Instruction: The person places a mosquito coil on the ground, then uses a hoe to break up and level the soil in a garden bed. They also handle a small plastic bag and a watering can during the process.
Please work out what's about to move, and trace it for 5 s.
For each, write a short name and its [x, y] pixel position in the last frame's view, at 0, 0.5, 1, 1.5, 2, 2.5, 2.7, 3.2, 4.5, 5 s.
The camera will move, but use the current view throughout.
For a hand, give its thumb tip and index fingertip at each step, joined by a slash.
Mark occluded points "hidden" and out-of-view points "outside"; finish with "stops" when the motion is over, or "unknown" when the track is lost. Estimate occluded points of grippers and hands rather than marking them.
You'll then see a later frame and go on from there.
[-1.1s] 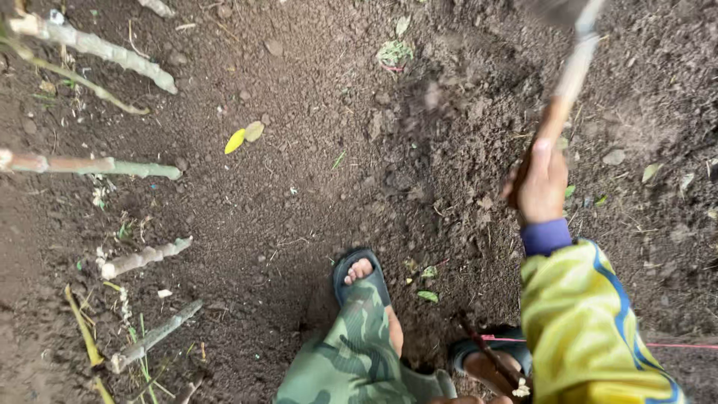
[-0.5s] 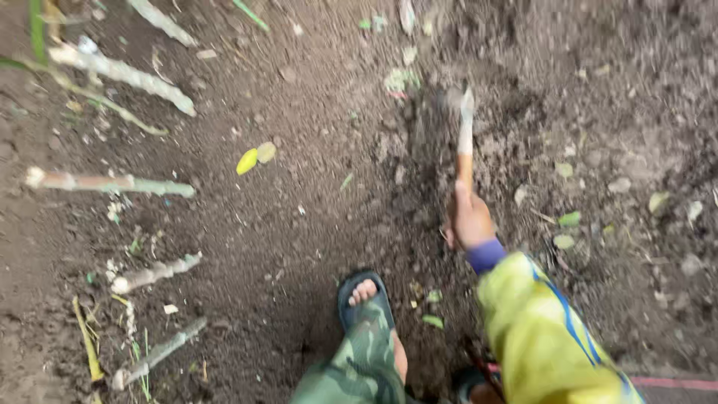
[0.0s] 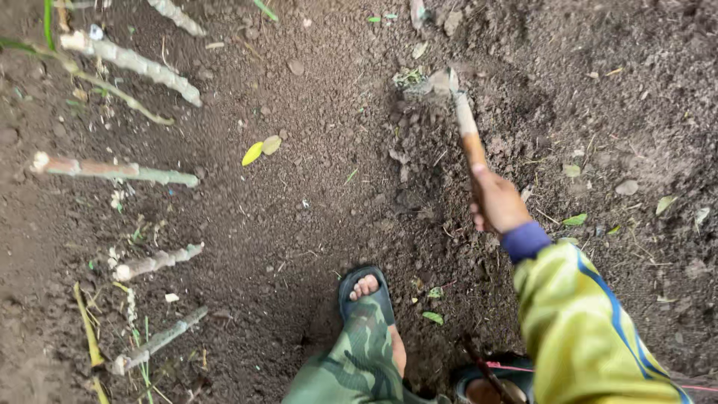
small hoe with wooden handle: [470, 137] [550, 96] [523, 83] [562, 56] [492, 122] [544, 148] [607, 135] [525, 177] [547, 223] [531, 236]
right hand: [480, 162]/[471, 185] [537, 125]/[527, 140] [515, 103]/[503, 121] [535, 88]/[521, 104] [507, 137]/[495, 157] [532, 173]/[517, 191] [556, 176]/[538, 190] [537, 182]/[517, 202] [536, 240]/[510, 255] [536, 248]/[504, 265]

